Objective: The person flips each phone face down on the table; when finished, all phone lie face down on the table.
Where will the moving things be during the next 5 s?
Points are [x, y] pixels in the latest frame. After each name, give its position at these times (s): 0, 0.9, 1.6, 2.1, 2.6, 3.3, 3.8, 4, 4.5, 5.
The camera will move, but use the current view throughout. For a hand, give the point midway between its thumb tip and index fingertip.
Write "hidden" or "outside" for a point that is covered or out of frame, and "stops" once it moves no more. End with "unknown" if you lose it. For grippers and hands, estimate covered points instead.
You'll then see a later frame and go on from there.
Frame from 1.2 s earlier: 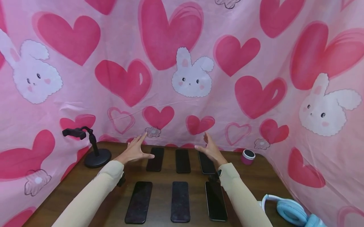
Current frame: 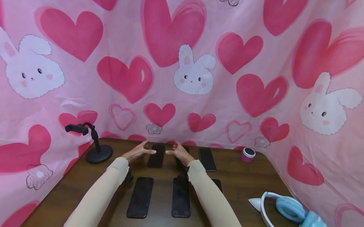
right hand: [169, 148] [159, 152] [159, 151] [159, 150] [157, 144] [160, 148] [160, 150] stops

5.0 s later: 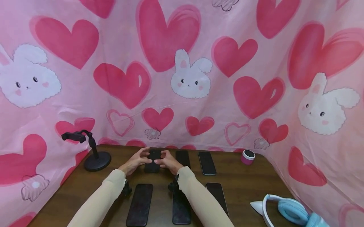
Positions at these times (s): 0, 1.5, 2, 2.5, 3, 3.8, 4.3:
left hand: [149, 154] [181, 157] [181, 158] [180, 159] [179, 159] stops
right hand: [157, 157] [189, 152] [189, 157] [188, 158] stops

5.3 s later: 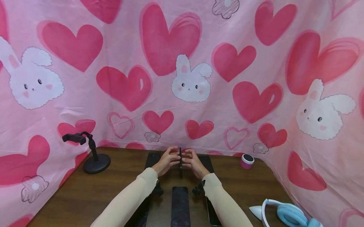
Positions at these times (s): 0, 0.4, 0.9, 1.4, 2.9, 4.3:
left hand: [178, 153] [180, 154] [182, 154] [183, 158] [178, 163] [190, 155]
right hand: [184, 156] [185, 155] [187, 155] [188, 155] [186, 162] [199, 151]

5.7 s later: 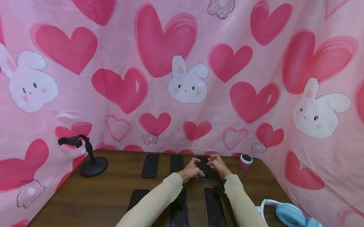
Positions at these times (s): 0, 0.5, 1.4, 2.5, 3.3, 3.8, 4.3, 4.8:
left hand: [203, 169] [203, 168] [202, 160] [199, 167] [200, 168] [200, 168] [200, 167] [191, 161]

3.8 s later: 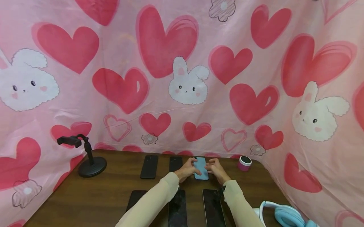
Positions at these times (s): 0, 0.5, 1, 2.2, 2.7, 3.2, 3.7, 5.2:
black smartphone: [135, 199] [135, 199] [135, 199] [137, 209] [138, 209] [138, 209] [137, 209] [143, 206]
left hand: [199, 169] [199, 168] [191, 162] [130, 204] [128, 207] [128, 206] [128, 204] [138, 204]
right hand: [208, 165] [208, 165] [204, 158] [144, 213] [141, 221] [139, 219] [140, 218] [142, 212]

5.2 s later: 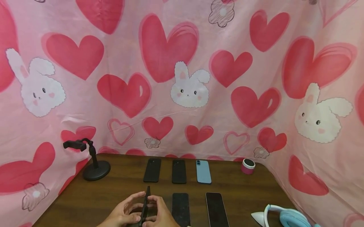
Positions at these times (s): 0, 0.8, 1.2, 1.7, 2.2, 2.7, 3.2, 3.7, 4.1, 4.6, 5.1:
left hand: [141, 206] [142, 207] [142, 206] [144, 208] [137, 208] [137, 206] [137, 202] [158, 200] [170, 201] [172, 211] [173, 211]
right hand: [145, 214] [144, 213] [144, 212] [147, 210] [151, 211] [150, 212] [150, 210] [167, 201] [182, 199] [185, 203] [186, 204]

